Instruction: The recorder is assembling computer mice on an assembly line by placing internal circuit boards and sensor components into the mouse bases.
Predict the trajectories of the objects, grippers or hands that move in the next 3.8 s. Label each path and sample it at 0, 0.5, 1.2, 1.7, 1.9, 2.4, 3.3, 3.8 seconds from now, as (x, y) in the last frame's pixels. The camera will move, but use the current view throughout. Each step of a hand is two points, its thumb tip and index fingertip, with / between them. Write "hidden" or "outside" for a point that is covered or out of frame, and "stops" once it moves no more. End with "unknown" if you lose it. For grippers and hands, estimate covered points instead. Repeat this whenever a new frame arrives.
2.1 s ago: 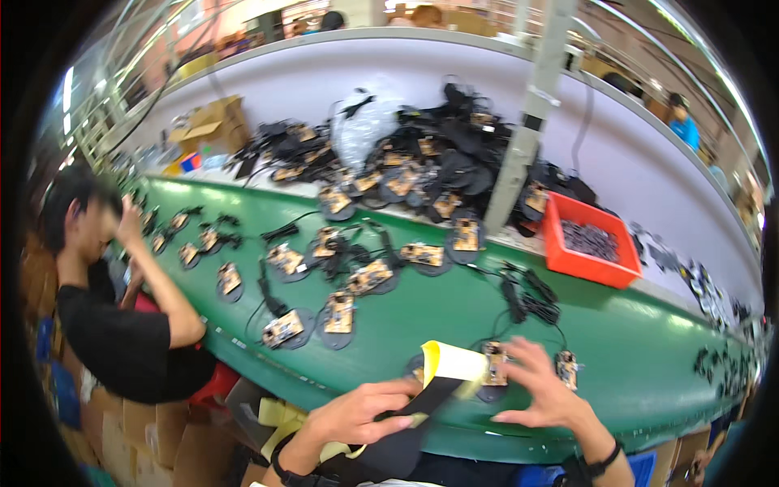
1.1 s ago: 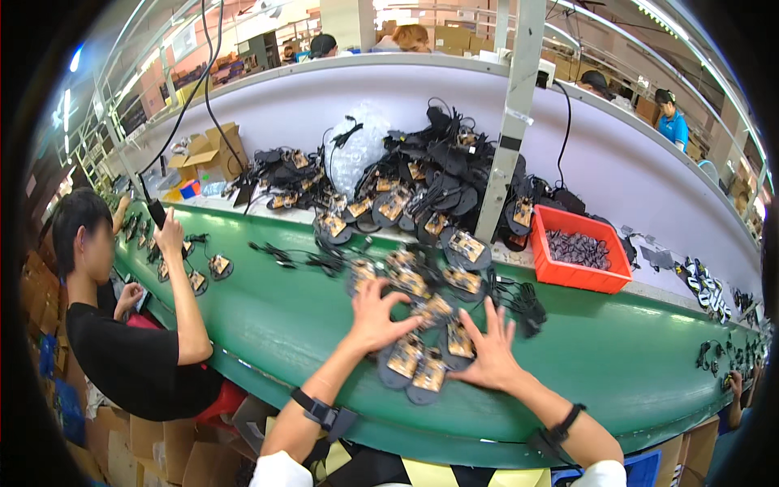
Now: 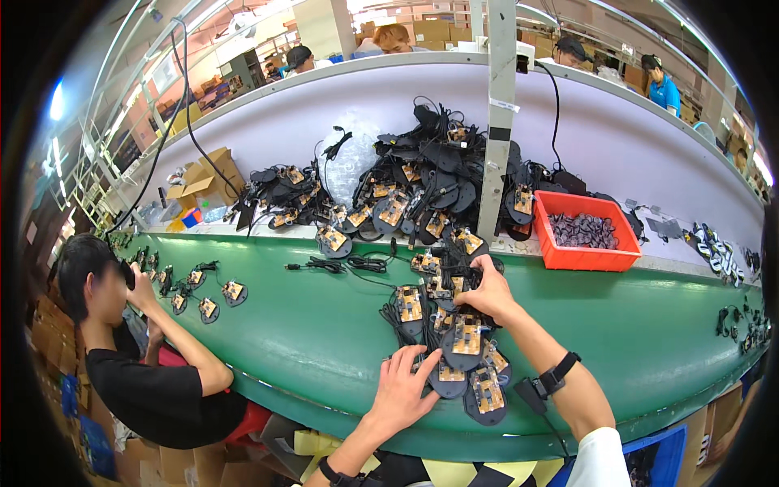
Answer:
bunch of wired mouse bases: (456, 329) (519, 242) (619, 143) (611, 193) (602, 195) (612, 204) stops
wired mouse base with circuit board: hidden hidden (480, 292) (480, 292) (480, 292) (480, 292) (517, 336) (526, 382)
wired mouse base with circuit board: (446, 375) (455, 361) hidden hidden hidden (460, 374) (394, 348) (395, 356)
wired mouse base with circuit board: hidden (442, 272) (442, 272) (442, 272) (442, 272) (442, 272) (474, 328) (474, 349)
left hand: (436, 392)/(436, 352) (455, 403)/(443, 361) (490, 368)/(487, 333) (488, 366)/(486, 340) (484, 374)/(480, 348) (465, 391)/(456, 366) (482, 366)/(479, 340) (410, 379)/(406, 347)
right hand: (456, 300)/(474, 266) (547, 190)/(559, 172) (648, 119)/(655, 122) (628, 191)/(629, 180) (612, 212)/(602, 192) (526, 251)/(518, 231) (522, 350)/(518, 328) (470, 382)/(464, 350)

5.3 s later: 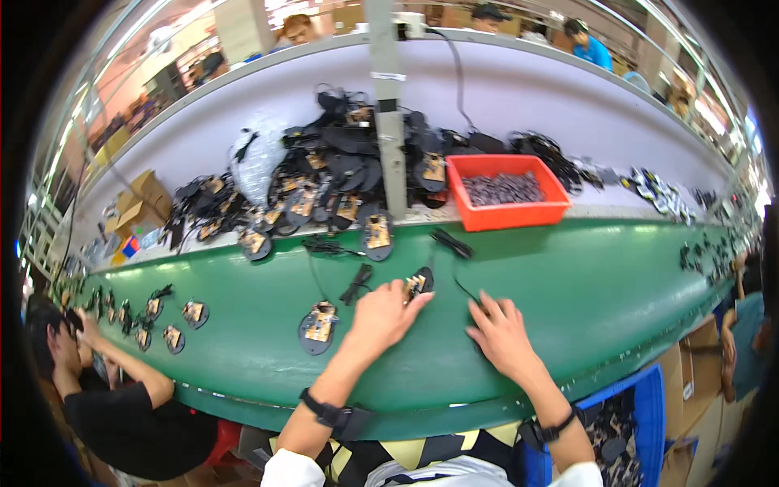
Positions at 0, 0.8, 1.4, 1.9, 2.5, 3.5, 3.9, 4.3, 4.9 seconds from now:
black sticker sheet with yellow backing: (420, 453) (436, 453) outside (224, 461) (379, 392) (428, 456) (413, 409) (453, 408) (348, 410)
wired mouse base with circuit board: (487, 331) (505, 303) stops
wired mouse base with circuit board: (416, 286) (436, 290) (436, 290) (436, 290) (436, 290) (436, 290) (436, 290) (436, 290) (455, 327)
wired mouse base with circuit board: (319, 326) (319, 326) (319, 326) (319, 326) (319, 326) (319, 326) (319, 326) (319, 326) (300, 335)
left hand: (426, 299)/(400, 291) (444, 469)/(431, 456) unknown
right hand: (475, 338)/(479, 305) (499, 458)/(503, 439) outside outside (412, 483)/(401, 471) (554, 438)/(537, 423) (496, 215)/(497, 195) (371, 276)/(361, 260) (420, 330)/(410, 301)

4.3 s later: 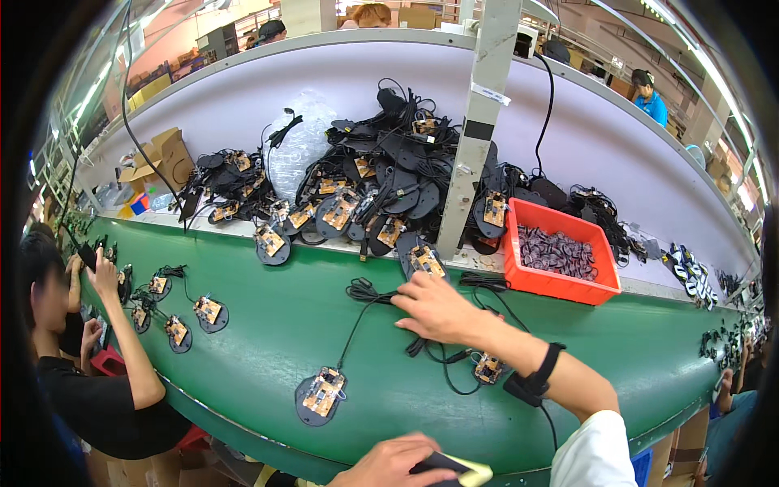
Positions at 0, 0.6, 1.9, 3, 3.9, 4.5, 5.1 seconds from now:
black sticker sheet with yellow backing: (450, 469) (339, 447) (341, 476) (411, 478) outside outside (481, 485)
wired mouse base with circuit board: (533, 369) (533, 369) (533, 369) (533, 369) (533, 369) (493, 429) (496, 433)
wired mouse base with circuit board: (489, 365) (472, 386) (421, 416) (371, 397) (406, 408) stops
wired mouse base with circuit board: (320, 396) (304, 367) (311, 383) (341, 391) stops
handful of mouse scroll wheels: hidden hidden hidden hidden (586, 253) (540, 444) (531, 430)
left hand: (441, 465)/(424, 451) (344, 416)/(331, 393) (342, 455)/(323, 427) (413, 478)/(392, 465) outside (500, 486)/(482, 479) (494, 472)/(476, 466)
right hand: (405, 324)/(397, 301) (448, 400)/(444, 364) (433, 401)/(462, 397) (514, 305)/(504, 292) (590, 233)/(588, 243) (538, 429)/(522, 414) (523, 413)/(520, 394)

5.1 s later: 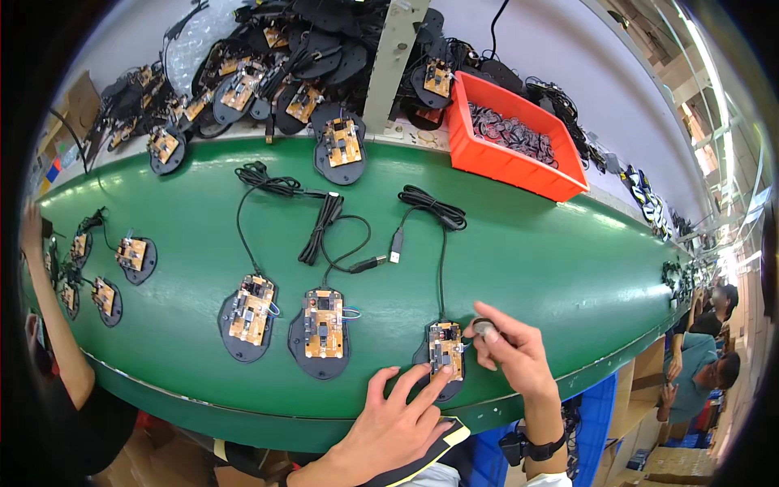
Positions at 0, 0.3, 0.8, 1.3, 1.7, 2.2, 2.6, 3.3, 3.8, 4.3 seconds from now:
black sticker sheet with yellow backing: (432, 448) (424, 430) (403, 434) (405, 432) (351, 458) outside outside (422, 461) (452, 454) (452, 454)
wired mouse base with circuit board: (443, 357) (436, 353) (431, 358) (432, 358) (422, 357) (422, 357) (422, 357) (422, 357) (439, 359) (448, 360)
mouse scroll wheel: (484, 330) (456, 335) (442, 336) stops
handful of mouse scroll wheels: (498, 367) (488, 354) (475, 336) hidden hidden hidden hidden (493, 384) (501, 380) (506, 386)
small black sticker: hidden hidden hidden hidden hidden hidden hidden (449, 380) (464, 374) (470, 369)
left hand: (447, 426)/(420, 421) (435, 415)/(406, 411) (412, 416)/(388, 413) (409, 416)/(391, 405) (344, 439)/(345, 430) outside outside (435, 445)/(431, 435) (460, 442)/(448, 434) (461, 430)/(441, 424)
right hand: (480, 337)/(472, 307) (469, 345)/(449, 327) (445, 337)/(441, 304) (421, 348)/(421, 321) (412, 402)/(412, 358) outside outside (462, 382)/(462, 371) (475, 382)/(474, 371) (475, 381)/(480, 367)

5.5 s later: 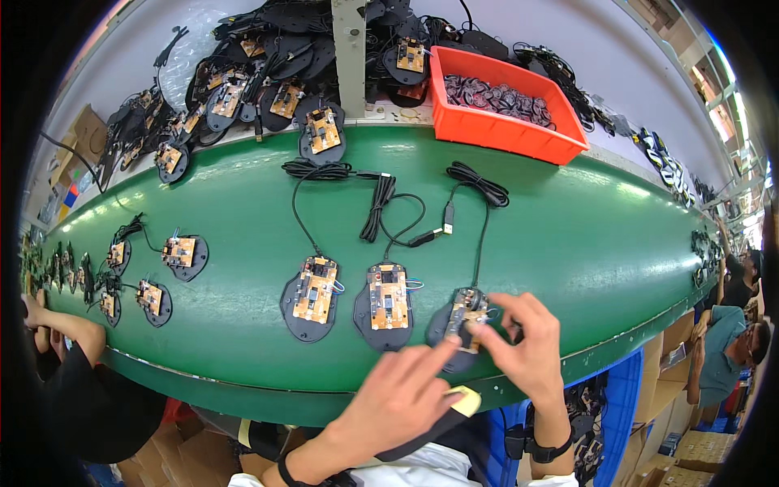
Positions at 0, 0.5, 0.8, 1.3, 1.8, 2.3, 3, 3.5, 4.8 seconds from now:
black sticker sheet with yellow backing: (438, 420) (351, 400) (395, 430) (405, 433) (409, 434) (410, 428) (346, 415) (390, 419) (397, 428)
wired mouse base with circuit board: (463, 326) (550, 276) (557, 282) stops
wired mouse base with circuit board: (386, 304) (386, 304) (397, 321) (407, 330) (407, 335) (409, 329) (395, 321) (395, 321) (402, 317)
mouse scroll wheel: hidden hidden (453, 292) (423, 310) (413, 311) (415, 303) (418, 292) stops
handful of mouse scroll wheels: (514, 331) (560, 315) (472, 320) (461, 324) hidden hidden hidden (473, 336) hidden
left hand: (451, 399)/(432, 390) (341, 361)/(317, 363) (409, 402)/(384, 393) (419, 410)/(397, 398) (418, 414)/(401, 402) (416, 407)/(399, 398) (350, 390)/(349, 391) (394, 393)/(374, 387) (414, 392)/(386, 385)
right hand: (477, 326)/(494, 300) (560, 283)/(540, 259) (466, 279)/(427, 271) (430, 329)/(432, 300) (420, 332)/(434, 314) (425, 321)/(439, 306) (366, 399)/(355, 380) (445, 323)/(447, 314) (424, 329)/(426, 316)

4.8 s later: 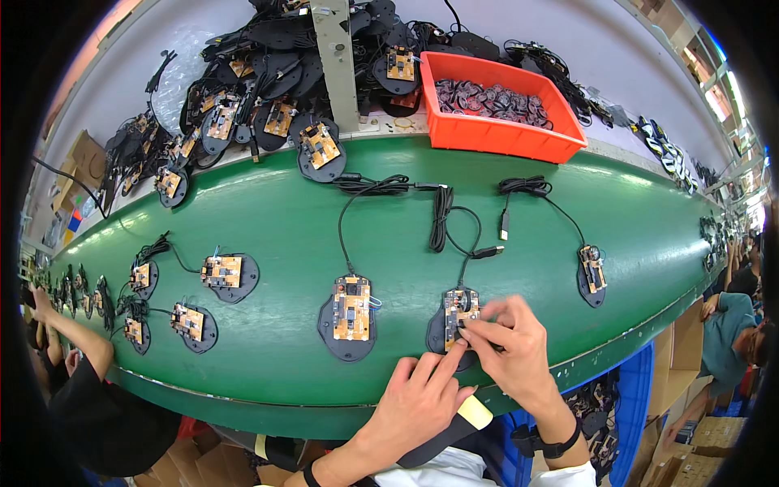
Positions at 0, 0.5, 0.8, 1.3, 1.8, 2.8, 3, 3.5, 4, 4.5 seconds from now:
black sticker sheet with yellow backing: (453, 429) (460, 425) (443, 433) (405, 437) (407, 440) (406, 439) (404, 439) (412, 442) (417, 437) (389, 434)
wired mouse base with circuit board: (349, 317) (349, 317) (349, 317) (376, 339) (380, 346) (389, 346) (388, 346) (400, 345) stops
handful of mouse scroll wheels: hidden hidden (522, 333) (459, 344) (440, 335) (417, 326) (415, 324) (413, 318) hidden hidden
small black sticker: (461, 328) (470, 337) (476, 357) stops
left hand: (465, 393)/(439, 390) (470, 388)/(445, 387) (451, 402)/(429, 397) (406, 402)/(385, 400) (409, 407)/(387, 407) (410, 407)/(385, 406) (412, 408)/(385, 406) (416, 410)/(390, 409) (422, 407)/(396, 405) (376, 414)/(373, 411)
right hand: (471, 333)/(474, 321) (483, 328)/(509, 341) (490, 335)/(504, 331) (454, 311)/(419, 314) (438, 340)/(418, 320) (404, 343)/(399, 311) (403, 339)/(397, 305) (408, 332)/(402, 307) (421, 331)/(417, 305) (395, 434)/(382, 390)

